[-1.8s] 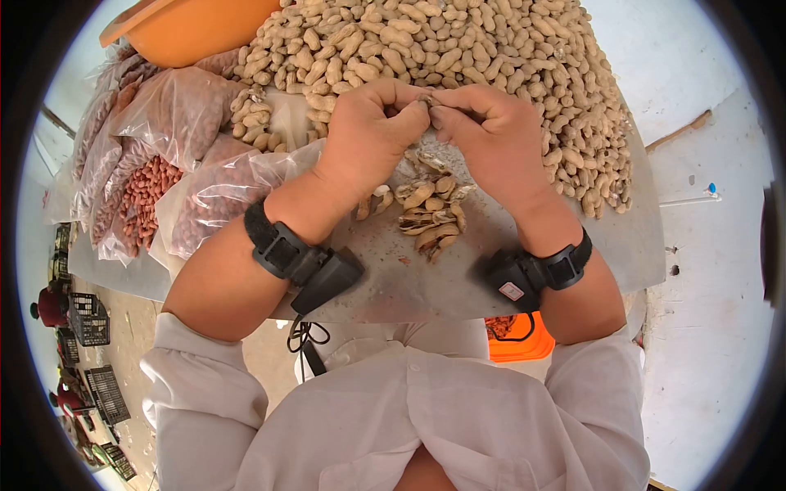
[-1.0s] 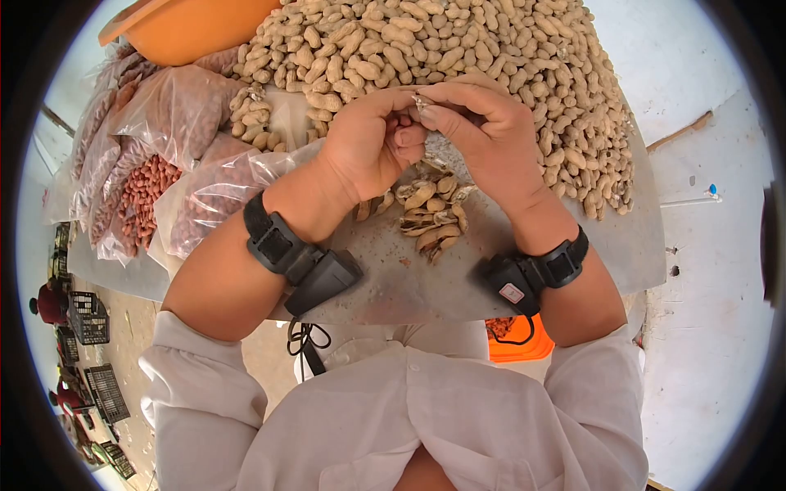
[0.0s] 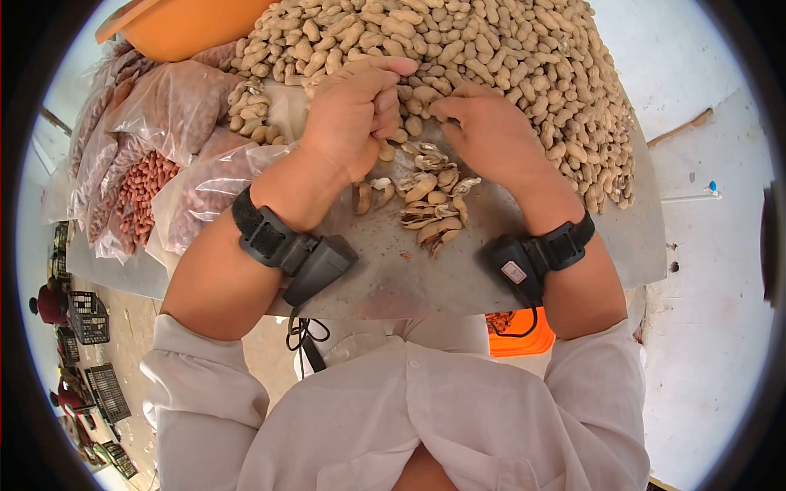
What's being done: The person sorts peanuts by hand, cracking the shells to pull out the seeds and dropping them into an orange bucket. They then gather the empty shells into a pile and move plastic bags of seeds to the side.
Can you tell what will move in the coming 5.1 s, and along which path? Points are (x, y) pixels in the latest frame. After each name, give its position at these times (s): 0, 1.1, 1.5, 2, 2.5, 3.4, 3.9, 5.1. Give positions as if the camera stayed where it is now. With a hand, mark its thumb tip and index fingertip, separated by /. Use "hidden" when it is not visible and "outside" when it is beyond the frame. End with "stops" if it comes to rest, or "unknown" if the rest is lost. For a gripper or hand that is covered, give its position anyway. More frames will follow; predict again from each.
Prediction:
peanut pod: hidden (448, 82) (445, 94) (435, 86) (441, 78) (427, 89) (432, 197) (432, 197)
left hand: (390, 76)/(409, 67) (435, 93)/(441, 93) (461, 100)/(462, 84) (442, 88)/(444, 95) (425, 75)/(438, 81) (411, 79)/(414, 103) (375, 59)/(400, 62) (400, 69)/(419, 81)
right hand: (457, 125)/(444, 111) (457, 90)/(444, 71) (445, 94)/(440, 91) (439, 107)/(431, 80) (451, 90)/(442, 66) (443, 101)/(438, 78) (452, 148)/(440, 145) (443, 123)/(446, 112)

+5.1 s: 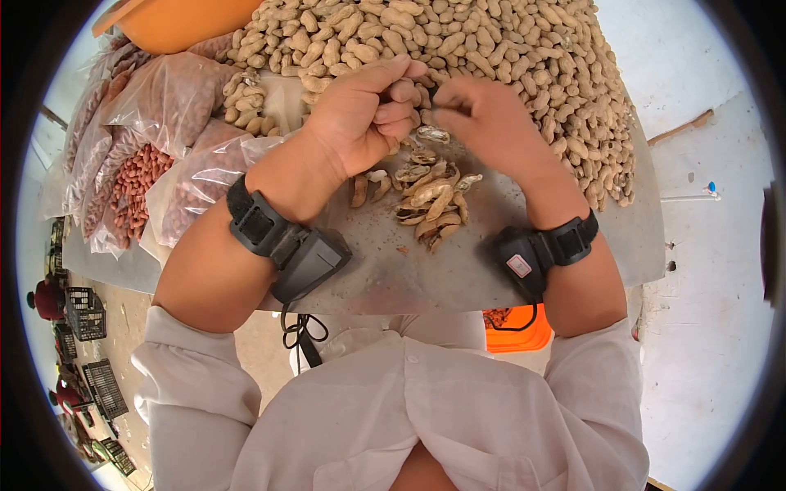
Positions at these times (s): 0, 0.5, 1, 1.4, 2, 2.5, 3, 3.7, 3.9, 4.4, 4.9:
peanut pod: hidden (442, 132) (452, 92) (453, 80) (444, 91) (441, 78) (428, 78) (437, 84) (458, 95) (457, 170) hidden
handful of red peanut seeds: hidden hidden hidden hidden hidden hidden (400, 100) (402, 106) (410, 127) (387, 99) (367, 74)
left hand: (399, 59)/(418, 71) (419, 77)/(431, 81) (433, 92)/(444, 100) (442, 89)/(451, 83) (441, 103)/(435, 104) (425, 73)/(432, 92) (408, 65)/(415, 89) (411, 63)/(419, 91) (437, 86)/(442, 110) (366, 32)/(399, 41) (369, 37)/(404, 44)
right hand: (443, 115)/(446, 104) (448, 139)/(432, 125) (468, 97)/(455, 70) (465, 75)/(457, 64) (449, 83)/(446, 88) (465, 71)/(448, 73) (449, 89)/(439, 72) (456, 92)/(453, 75) (469, 86)/(458, 79) (453, 142)/(446, 135) (428, 129)/(419, 119)

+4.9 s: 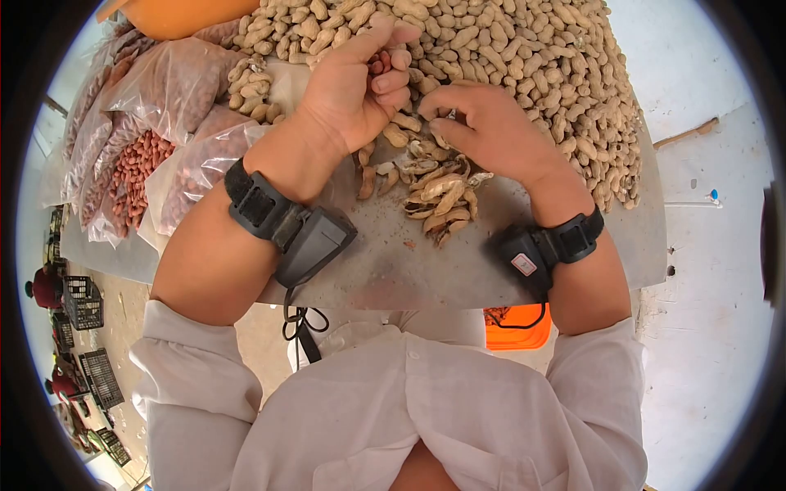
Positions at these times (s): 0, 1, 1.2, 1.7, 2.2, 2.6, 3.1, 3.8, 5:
peanut pod: hidden (455, 70) (453, 72) (448, 75) (453, 67) (442, 79) (451, 120) hidden hidden
peanut pod: hidden hidden hidden hidden hidden hidden (408, 121) (407, 120) (458, 68)
handful of red peanut seeds: (379, 63) (405, 71) (408, 73) (411, 80) (413, 86) (415, 91) (382, 75) (373, 65) (405, 72)
left hand: (384, 25)/(419, 34) (449, 77)/(454, 66) (447, 79)/(451, 70) (441, 79)/(449, 76) (439, 67)/(459, 57) (426, 67)/(442, 76) (395, 52)/(419, 42) (385, 35)/(405, 32) (440, 67)/(446, 65)
right hand: (440, 122)/(430, 111) (466, 84)/(458, 64) (466, 90)/(457, 70) (459, 89)/(453, 76) (472, 68)/(466, 55) (462, 90)/(454, 78) (468, 121)/(456, 110) (424, 134)/(420, 125) (476, 65)/(461, 65)

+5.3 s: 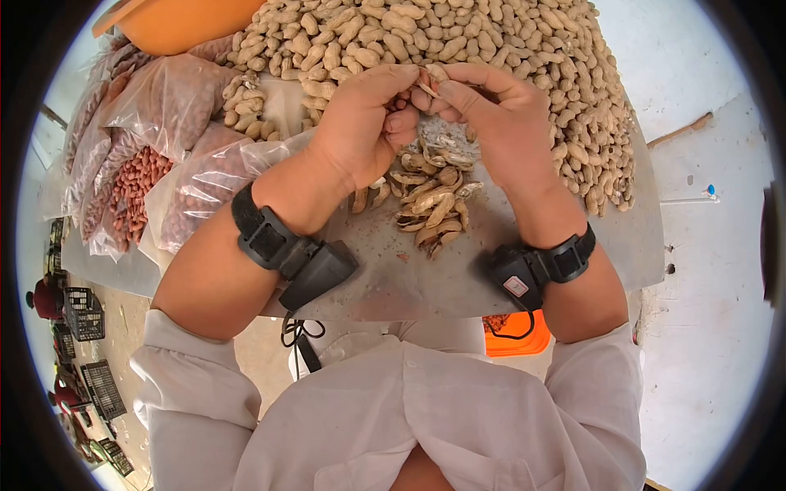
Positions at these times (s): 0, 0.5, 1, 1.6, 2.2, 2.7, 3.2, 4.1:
peanut pod: (432, 80) (415, 96) (423, 89) (440, 75) (447, 72) (451, 103) (452, 174) (452, 174)
handful of red peanut seeds: (398, 102) (397, 111) (401, 113) (394, 109) (393, 90) (382, 83) (392, 88) (392, 99)
left hand: (411, 72)/(422, 84) (406, 82)/(408, 98) (415, 91)/(420, 100) (416, 81)/(430, 90) (439, 90)/(437, 65) (422, 80)/(420, 75) (432, 83)/(443, 80) (438, 100)/(441, 90)
right hand: (447, 85)/(441, 77) (436, 106)/(432, 91) (443, 103)/(438, 86) (462, 81)/(456, 66) (462, 81)/(457, 68) (468, 106)/(463, 98) (454, 98)/(447, 88) (461, 100)/(455, 89)

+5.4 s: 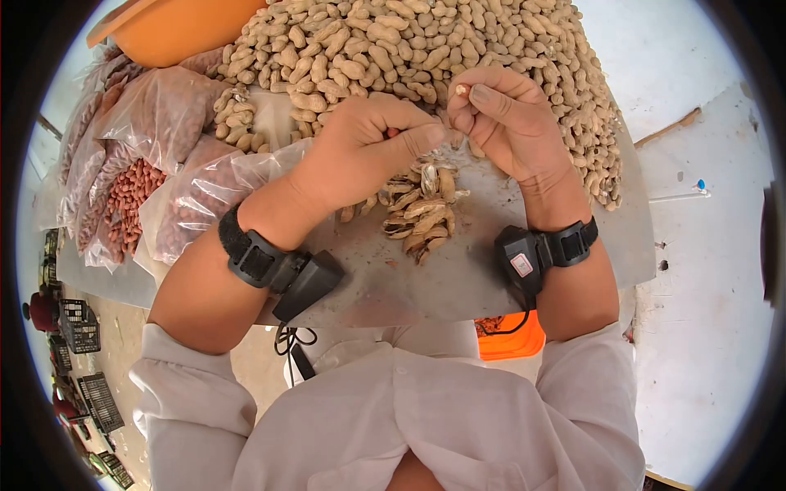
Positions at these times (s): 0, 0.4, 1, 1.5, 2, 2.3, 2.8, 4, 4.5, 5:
peanut pod: hidden hidden hidden hidden (425, 97) (426, 98) (440, 87) (422, 97) stops
handful of red peanut seeds: (392, 133) (392, 137) (351, 95) (350, 95) hidden hidden hidden (389, 114) (382, 107) (375, 101)
single red peanut seed: (463, 91) (422, 113) hidden hidden hidden hidden hidden hidden hidden hidden
left hand: (438, 140)/(436, 135) (396, 82)/(431, 121) (355, 56)/(369, 73) (348, 54)/(366, 69) (389, 75)/(403, 84) (411, 93)/(422, 92) (413, 88)/(425, 77) (431, 111)/(439, 110) (419, 92)/(424, 106) (421, 89)/(414, 111)
right hand: (484, 90)/(466, 77) (434, 118)/(426, 102) (453, 117)/(447, 104) (424, 134)/(398, 116) (442, 110)/(430, 99) (439, 102)/(431, 85) (438, 94)/(431, 87) (427, 106)/(419, 99) (425, 114)/(415, 85) (423, 113)/(417, 87)

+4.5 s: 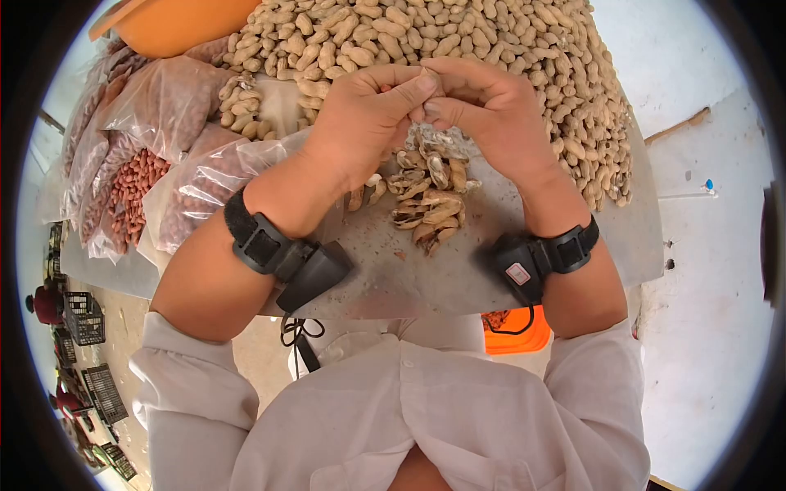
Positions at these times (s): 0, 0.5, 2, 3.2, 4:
handful of red peanut seeds: (392, 93) (385, 86) (399, 111) (364, 89) (370, 90)
left hand: (431, 78)/(435, 92) (433, 75)/(426, 97) (406, 80)/(414, 99) (369, 52)/(397, 50) (387, 56)/(400, 57)
right hand: (437, 101)/(426, 71) (435, 99)/(428, 73) (458, 99)/(444, 85) (444, 124)/(433, 116) (444, 120)/(435, 109)

